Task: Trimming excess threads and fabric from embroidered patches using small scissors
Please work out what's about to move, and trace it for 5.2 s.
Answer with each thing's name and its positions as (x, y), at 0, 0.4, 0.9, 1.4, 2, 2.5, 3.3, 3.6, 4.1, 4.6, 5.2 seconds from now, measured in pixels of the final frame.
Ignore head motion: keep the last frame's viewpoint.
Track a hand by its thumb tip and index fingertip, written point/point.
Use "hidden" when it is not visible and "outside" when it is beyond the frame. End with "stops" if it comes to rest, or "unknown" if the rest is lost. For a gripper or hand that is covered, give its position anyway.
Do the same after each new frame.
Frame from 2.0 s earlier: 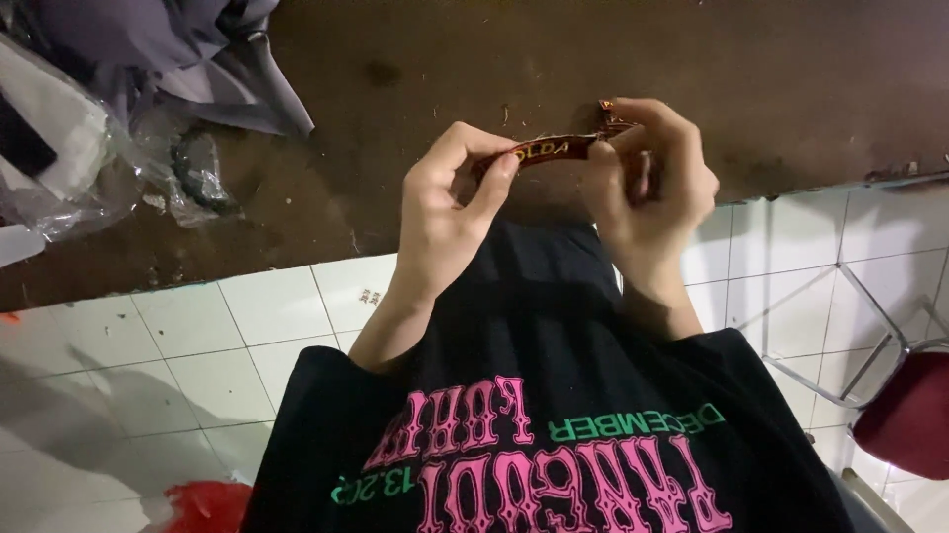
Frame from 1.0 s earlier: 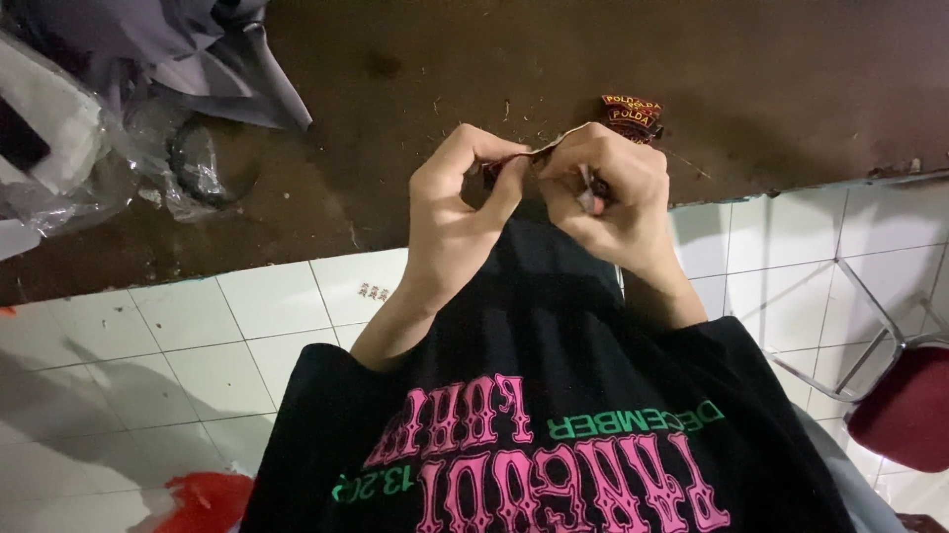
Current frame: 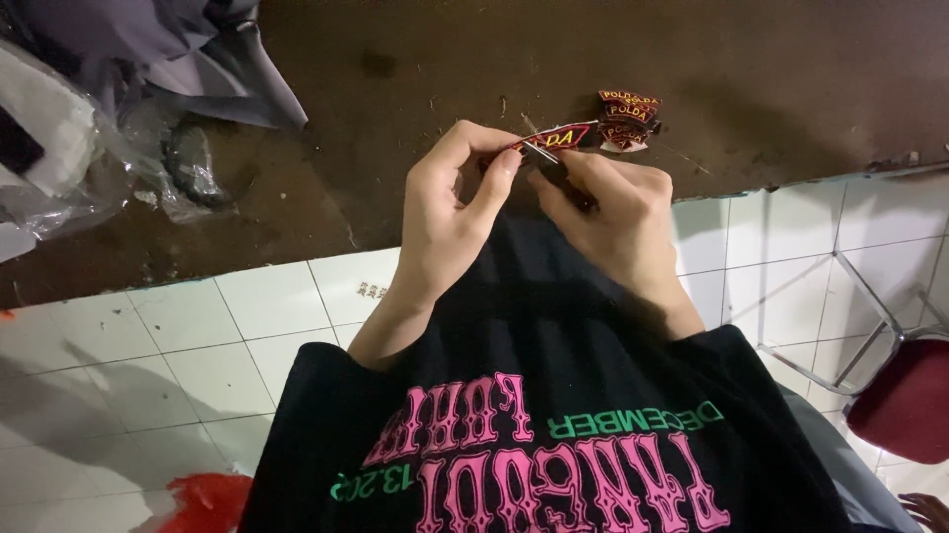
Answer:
curved POLDA embroidered patch: (543, 142) (545, 136) (532, 127) (529, 127) (536, 126) (533, 131) (541, 143) (523, 139) (525, 150) (518, 146) (518, 158)
small yellow-handled thread snips: (555, 160) (604, 150) (577, 171) (569, 168) (571, 167) (560, 161) (596, 153) (644, 144) (608, 162) (591, 176) (589, 171)
left hand: (513, 155)/(524, 145) (518, 164)/(523, 149) (508, 154)/(523, 119) (504, 152)/(517, 135) (506, 154)/(522, 148) (510, 155)/(520, 147) (524, 169)/(534, 156) (511, 156)/(521, 139) (518, 160)/(541, 146) (506, 156)/(529, 136) (510, 165)/(539, 145)
right hand: (535, 180)/(554, 163) (579, 158)/(595, 119) (542, 179)/(570, 137) (538, 173)/(565, 134) (551, 174)/(558, 162) (538, 174)/(553, 154) (558, 146)/(575, 128) (609, 132)/(604, 108) (577, 122)/(568, 135) (555, 185)/(582, 164) (556, 176)/(572, 162)

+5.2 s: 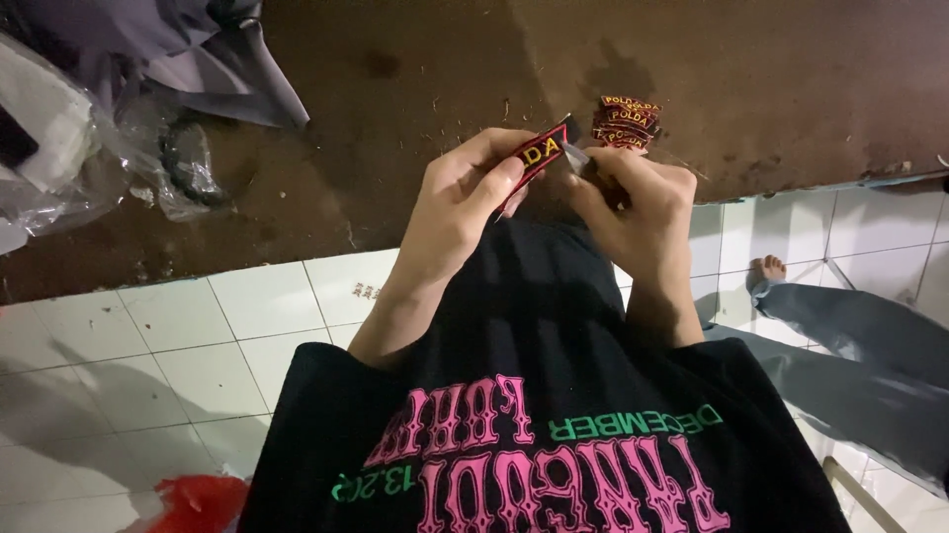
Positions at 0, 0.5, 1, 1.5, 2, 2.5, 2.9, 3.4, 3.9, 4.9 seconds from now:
curved POLDA embroidered patch: (526, 158) (535, 154) (531, 146) (529, 147) (535, 150) (544, 155) (550, 157) (539, 153) (566, 148) (534, 134)
small yellow-handled thread snips: (595, 173) (593, 167) (589, 172) (597, 167) (580, 175) (623, 189) (621, 160) (633, 143) (659, 133) (589, 166)
left hand: (519, 166)/(547, 146) (529, 169)/(543, 152) (523, 161)/(535, 147) (522, 160)/(534, 149) (530, 168)/(541, 156) (525, 162)/(545, 150) (554, 174)/(560, 169) (530, 161)/(539, 165) (527, 183)/(541, 141) (516, 158)/(531, 135)
right hand: (561, 177)/(578, 163) (560, 176)/(588, 157) (553, 184)/(588, 167) (565, 176)/(592, 160) (546, 193)/(576, 167) (603, 217)/(594, 209) (558, 155)/(574, 139) (592, 137)/(570, 101) (607, 117)/(602, 126) (558, 178)/(591, 149)

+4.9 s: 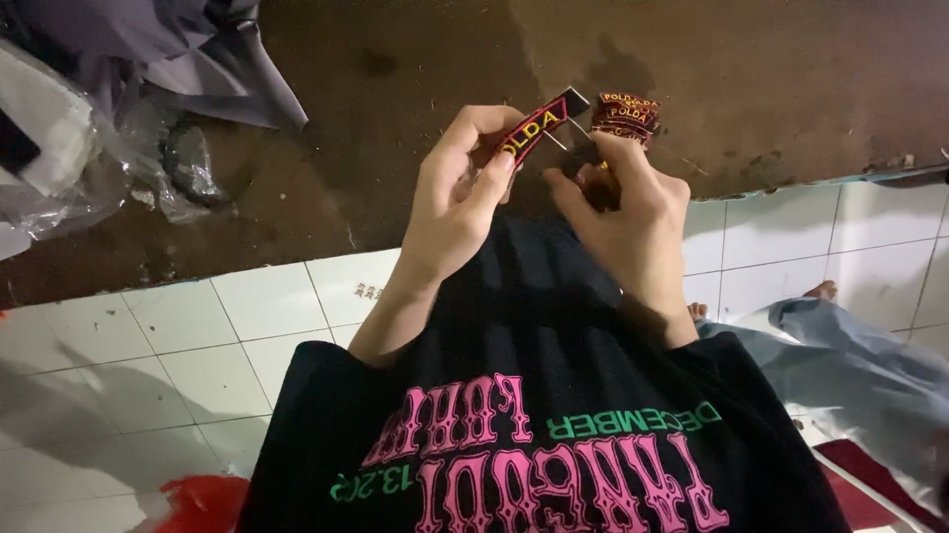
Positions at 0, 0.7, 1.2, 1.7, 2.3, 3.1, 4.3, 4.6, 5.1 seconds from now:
curved POLDA embroidered patch: (529, 132) (522, 137) (543, 128) (552, 153) (539, 161) (593, 161) (559, 146) (556, 146) (535, 144)
small yellow-handled thread snips: (586, 163) (559, 163) (575, 168) (590, 182) (591, 194) (683, 126) (586, 185) (580, 185) (563, 179)
left hand: (511, 156)/(527, 133) (517, 144)/(521, 152) (536, 140)/(547, 133) (545, 167)/(550, 159) (529, 175)/(538, 164) (562, 184)/(579, 169) (546, 161)/(543, 159) (535, 160)/(538, 161) (513, 160)/(518, 155)
right hand: (555, 176)/(587, 147) (538, 176)/(561, 147) (551, 179)/(566, 145) (567, 189)/(578, 164) (566, 195)/(575, 172) (643, 130)/(634, 138) (557, 189)/(590, 165) (544, 188)/(572, 160) (536, 180)/(566, 153)

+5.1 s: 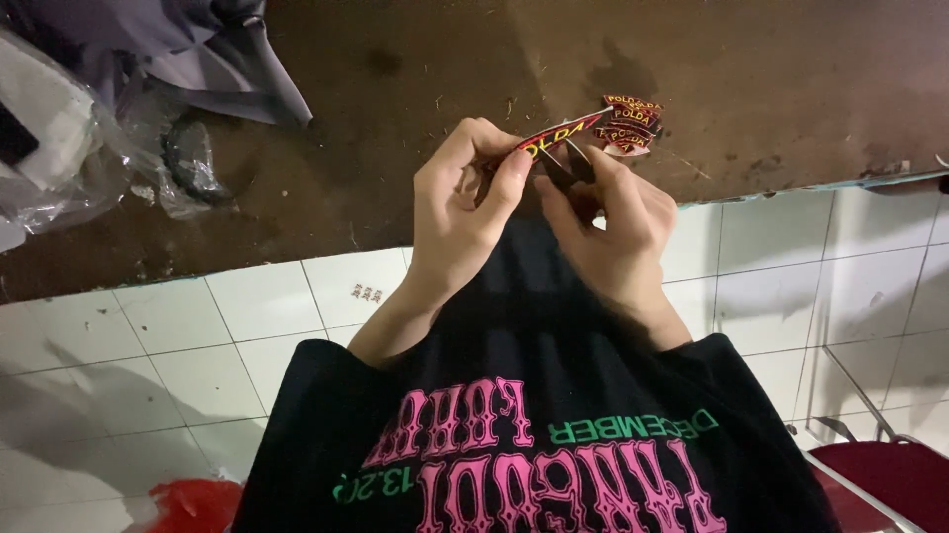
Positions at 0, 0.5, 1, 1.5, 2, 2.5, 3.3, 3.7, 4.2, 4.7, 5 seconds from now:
curved POLDA embroidered patch: (549, 139) (558, 146) (554, 146) (558, 143) (565, 167) (598, 135) (563, 167) (550, 155) (561, 151) (576, 126) (574, 122)
small yellow-handled thread snips: (574, 176) (581, 173) (577, 175) (580, 182) (669, 177) (676, 143) (636, 175) (634, 166) (643, 152) (667, 128) (663, 131)
left hand: (527, 155)/(530, 150) (532, 158)/(539, 153) (526, 164)/(538, 150) (534, 169)/(543, 150) (559, 182)/(558, 172) (544, 167)/(564, 166) (560, 173)/(558, 172) (551, 155)/(537, 171) (551, 152)/(546, 150) (474, 99)/(517, 121) (531, 136)/(527, 161)
right hand: (546, 176)/(578, 150) (557, 185)/(581, 162) (548, 179)/(571, 154) (555, 180)/(567, 160) (646, 171)/(639, 117) (638, 129)/(630, 143) (592, 171)/(597, 173) (597, 165)/(597, 165) (609, 157)/(603, 165) (630, 132)/(620, 155) (627, 128)/(621, 151)

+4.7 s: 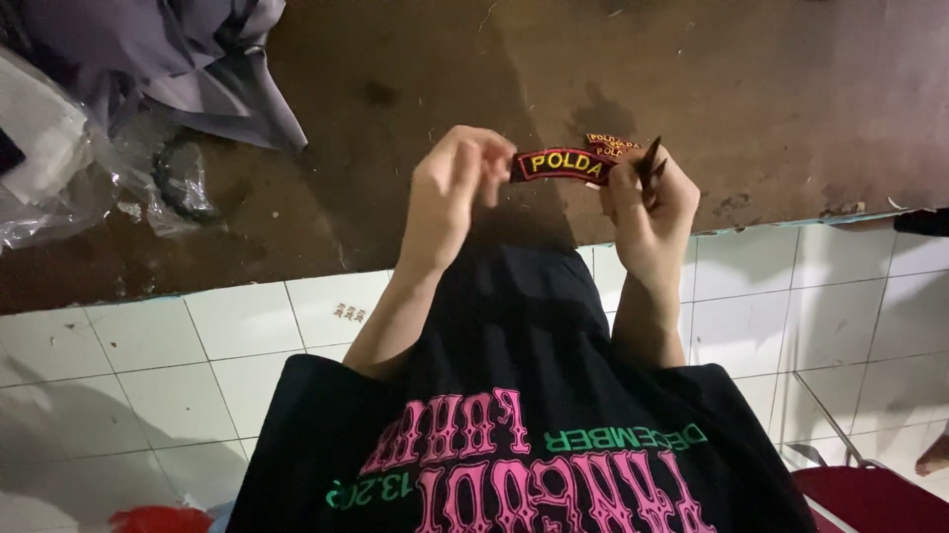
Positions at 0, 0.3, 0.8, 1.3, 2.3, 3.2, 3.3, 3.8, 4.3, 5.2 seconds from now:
curved POLDA embroidered patch: (565, 163) (564, 161) (566, 168) (559, 177) (551, 154) (556, 169) (560, 171) (547, 189) (556, 199) (539, 185)
small yellow-handled thread snips: (648, 169) (644, 171) (644, 175) (627, 177) (572, 200) (653, 177) (640, 195) (638, 201) (620, 202) (594, 195)
left hand: (474, 138)/(511, 158) (524, 172)/(520, 194) (532, 172)/(543, 174) (542, 173)/(553, 175) (533, 172)/(539, 164) (531, 178)/(540, 169) (532, 179)/(542, 168) (558, 189)/(578, 168) (560, 193)/(575, 176) (547, 182)/(566, 161)
right hand: (614, 170)/(606, 192) (612, 167)/(606, 188) (610, 172)/(603, 191) (589, 179)/(585, 165) (552, 205)/(574, 182) (620, 190)/(649, 140) (602, 189)/(641, 136) (583, 178)/(602, 180) (592, 172)/(591, 176) (576, 197)/(586, 185)

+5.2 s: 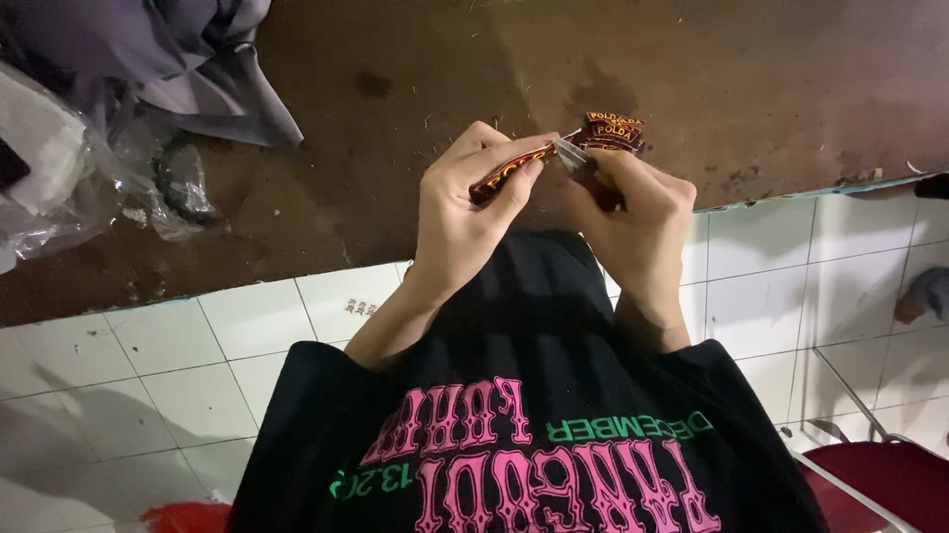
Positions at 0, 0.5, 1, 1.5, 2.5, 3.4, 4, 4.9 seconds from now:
curved POLDA embroidered patch: (522, 163) (535, 162) (539, 147) (611, 105) (602, 49) stops
small yellow-handled thread snips: (589, 173) (636, 166) (628, 137) (677, 106) (558, 103) (492, 151) (479, 149) (462, 163)
left hand: (536, 162)/(554, 138) (536, 162)/(555, 154) (513, 154)/(523, 151) (435, 147)/(446, 156) (566, 89)/(564, 102) (483, 131)/(499, 139) (478, 137)/(494, 142) (464, 146)/(476, 151)
right hand: (570, 177)/(580, 163) (595, 159)/(605, 139) (578, 152)/(577, 150) (649, 110)/(650, 118) (560, 141)/(543, 77) outside outside outside

